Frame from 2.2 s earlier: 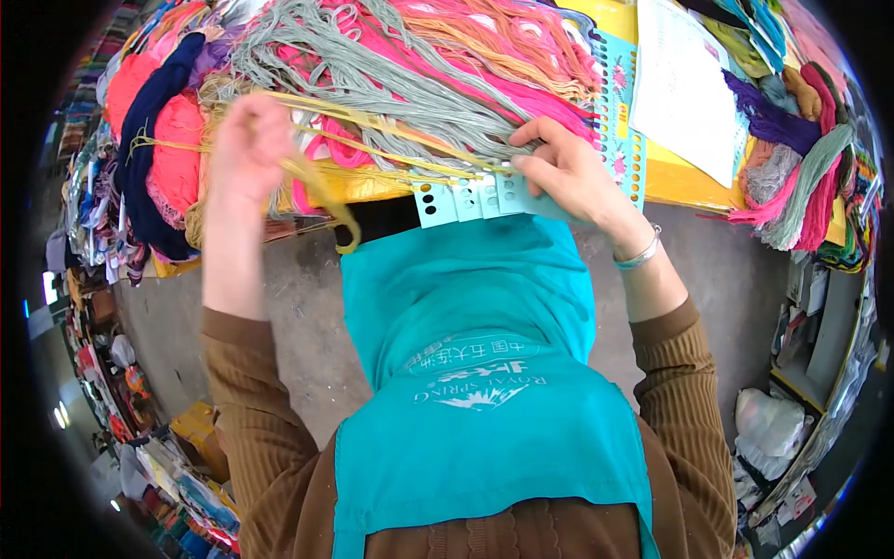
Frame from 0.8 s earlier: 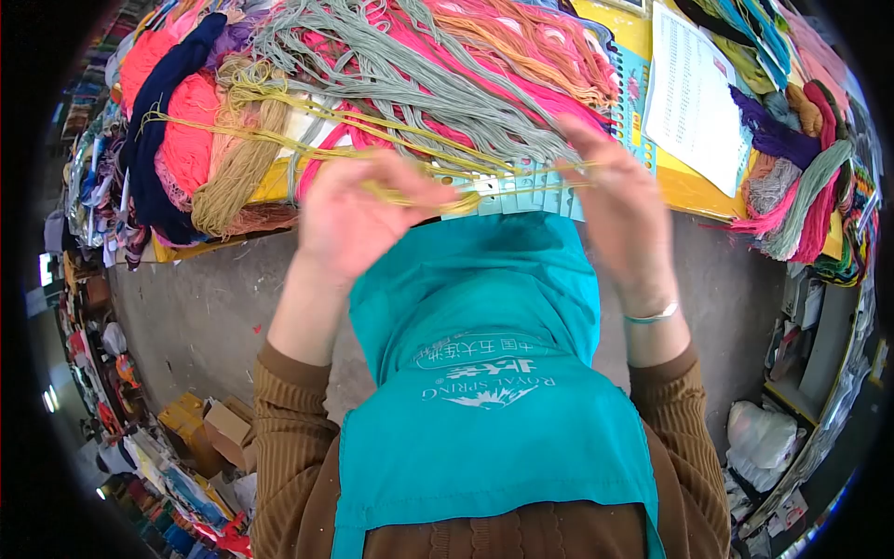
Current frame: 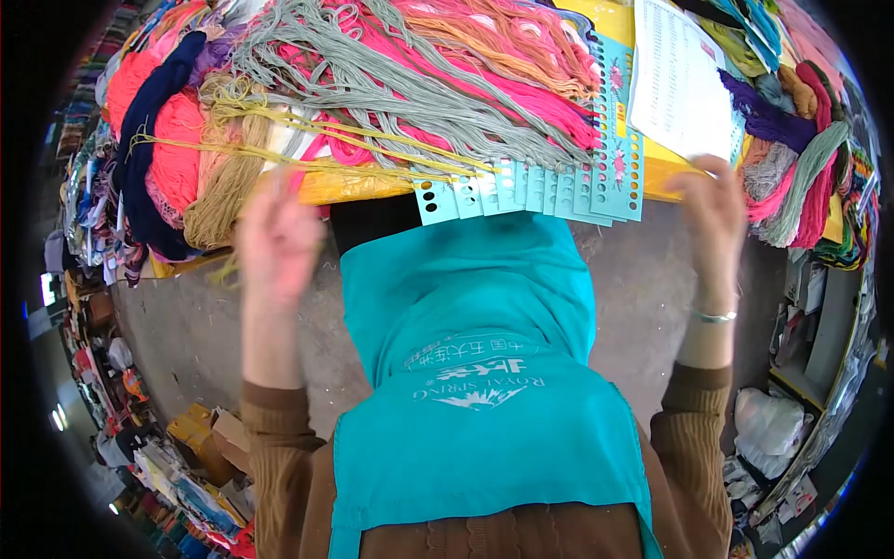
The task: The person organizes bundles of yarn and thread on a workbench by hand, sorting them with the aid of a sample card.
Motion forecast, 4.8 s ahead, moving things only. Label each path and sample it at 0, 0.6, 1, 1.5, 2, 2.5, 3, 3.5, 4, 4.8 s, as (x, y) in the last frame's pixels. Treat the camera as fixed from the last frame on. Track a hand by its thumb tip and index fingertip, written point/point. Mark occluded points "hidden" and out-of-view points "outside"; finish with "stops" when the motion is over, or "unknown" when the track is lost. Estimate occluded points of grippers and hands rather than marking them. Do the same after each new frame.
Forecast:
yellow-green thread bundle: (244, 249) (446, 172) (461, 167) (464, 165) (468, 163) (472, 169) (409, 194) (326, 159) (433, 181) (440, 176)
left hand: (313, 179)/(329, 165) (493, 165)/(506, 173) (514, 171)/(519, 171) (519, 187)/(513, 178) (512, 176)/(516, 181) (521, 186)/(526, 202) (431, 120)/(408, 142) (309, 107)/(354, 95) (425, 173)/(493, 139) (435, 175)/(497, 139)
right hand: (660, 184)/(658, 163) (541, 166)/(542, 159) (546, 159)/(547, 156) (544, 165)/(547, 164) (532, 177)/(531, 168) (513, 170)/(531, 161) (532, 166)/(539, 156) (534, 168)/(536, 156) (454, 195)/(453, 190) (471, 189)/(469, 186)

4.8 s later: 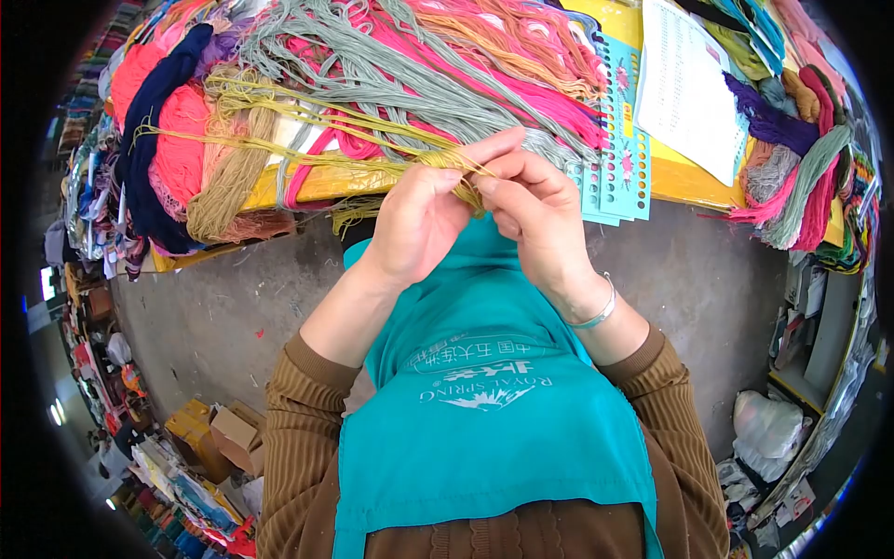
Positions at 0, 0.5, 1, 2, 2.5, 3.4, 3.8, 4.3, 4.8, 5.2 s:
yellow-green thread bundle: (455, 170) (436, 204) (369, 239) (475, 180) (487, 177) (489, 153) (503, 157) (414, 178) (372, 140) (436, 154)
left hand: (452, 169)/(511, 136) (421, 162)/(466, 184) (138, 265)/(139, 278) (536, 191)/(534, 197) (536, 180)/(540, 178) (531, 167)/(534, 174) (553, 166)/(560, 184) (409, 89)/(395, 106) (350, 99)/(405, 87) (427, 139)/(488, 117)
right hand: (486, 184)/(484, 181) (542, 208)/(542, 214) (820, 296)/(816, 303) (563, 202)/(554, 188) (570, 176)/(573, 171) (562, 177)/(566, 168) (552, 160)/(557, 157) (563, 165)/(564, 151) (558, 161)/(553, 147) (460, 167)/(455, 157)

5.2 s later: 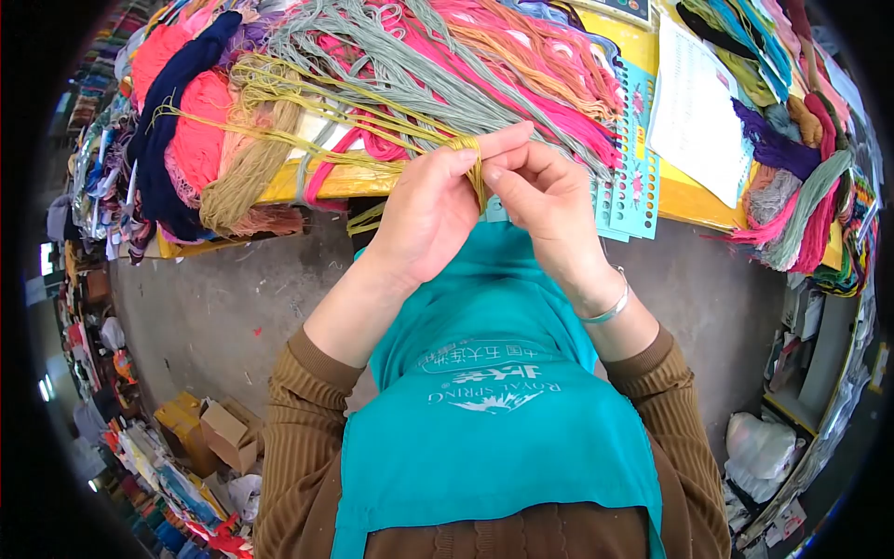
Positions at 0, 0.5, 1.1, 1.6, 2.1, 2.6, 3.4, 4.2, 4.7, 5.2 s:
yellow-green thread bundle: (469, 159) (482, 161) (477, 160) (419, 214) (300, 204) (521, 191) (533, 179) (517, 172) (554, 164) (281, 129)
left hand: (464, 144)/(518, 130) (473, 155)/(523, 134) (472, 156)/(523, 150) (169, 208)/(167, 234) (294, 143)/(318, 114) (576, 191)/(579, 201) (583, 207)/(573, 188) (572, 193)/(573, 201) (591, 196)/(581, 208) (258, 72)/(275, 72)
right hand: (491, 173)/(486, 164) (513, 170)/(510, 169) (516, 183)/(517, 177) (794, 284)/(788, 285) (723, 223)/(725, 205) (602, 209)/(601, 200) (603, 192)/(603, 191) (577, 195)/(586, 185) (592, 177)/(592, 172) (591, 183)/(590, 171)

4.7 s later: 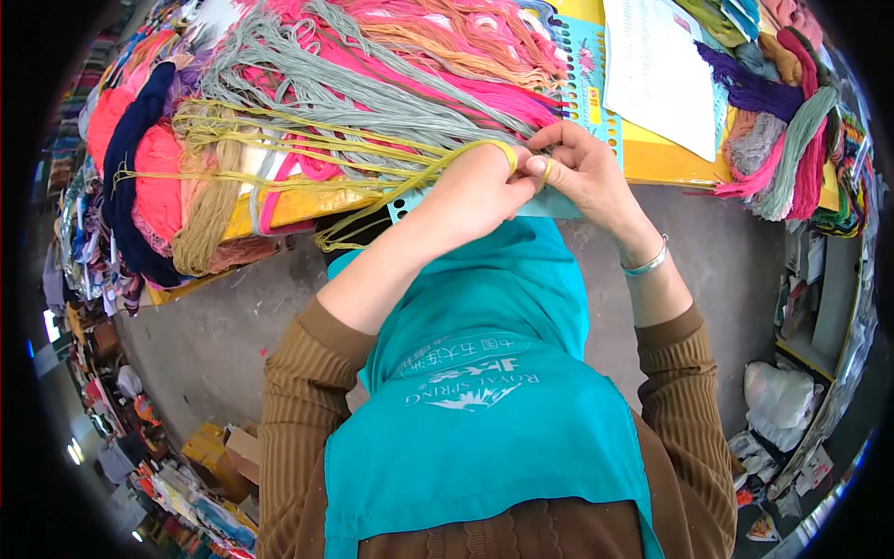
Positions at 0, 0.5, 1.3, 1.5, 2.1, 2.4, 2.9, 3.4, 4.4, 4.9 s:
yellow-green thread bundle: (489, 150) (225, 170) (423, 189) (426, 184) (419, 178) (417, 176) (414, 177) (360, 240) (496, 197) (477, 180)
left hand: (535, 178)/(527, 192) (191, 123)/(206, 117) (407, 179)/(480, 144) (410, 177)/(480, 142) (414, 182)/(474, 140) (427, 187)/(475, 148) (418, 194)/(471, 160) (233, 197)/(228, 223) (556, 212)/(554, 212) (517, 178)/(527, 174)
right hand: (531, 157)/(535, 150) (536, 162)/(535, 148) (453, 194)/(451, 192) (464, 189)/(463, 192) (466, 184)/(469, 185) (450, 190)/(449, 188) (488, 180)/(482, 182) (720, 198)/(720, 208) (556, 236)/(548, 190) (561, 170)/(561, 168)

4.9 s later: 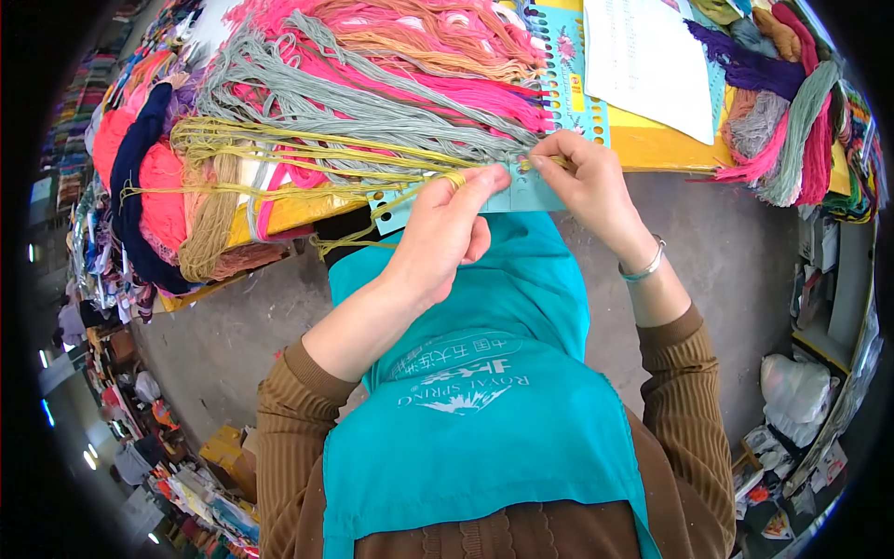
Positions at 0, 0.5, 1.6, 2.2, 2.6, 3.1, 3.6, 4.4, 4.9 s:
yellow-green thread bundle: (451, 179) (467, 170) (451, 177) (412, 241) (370, 243) (384, 253) (406, 260) stops
left hand: (486, 173)/(502, 169) (517, 182)/(518, 166) (499, 177)/(513, 178) (400, 201)/(421, 205) (399, 232)/(426, 216) (416, 242)/(440, 222) (383, 239)/(451, 212) (388, 250)/(455, 212) (388, 253)/(457, 214)
right hand: (539, 162)/(540, 160) (541, 169)/(542, 164) (566, 190)/(557, 161) (489, 239)/(487, 212) (437, 250)/(440, 228) (452, 241)/(445, 244) (426, 269)/(424, 255) (428, 265)/(430, 263) (431, 266)/(431, 263)

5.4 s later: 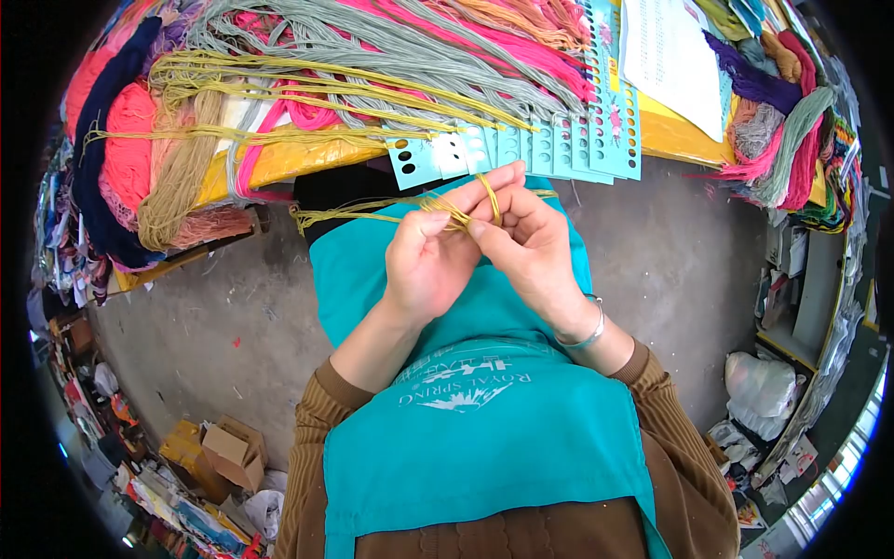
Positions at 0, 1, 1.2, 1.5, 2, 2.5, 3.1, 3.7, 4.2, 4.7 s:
left hand: (437, 205)/(510, 170) (437, 201)/(509, 167) (442, 201)/(506, 165) (449, 205)/(505, 164) (464, 212)/(514, 170) (468, 211)/(516, 173) (473, 220)/(503, 170) (466, 211)/(509, 173) (448, 216)/(499, 172) (373, 178)/(509, 169)
right hand: (475, 229)/(479, 225) (482, 216)/(483, 214) (476, 219)/(478, 209) (474, 224)/(478, 215) (483, 221)/(487, 214) (494, 220)/(493, 212) (490, 219)/(494, 213) (493, 223)/(492, 215) (500, 212)/(503, 207) (498, 211)/(501, 210)

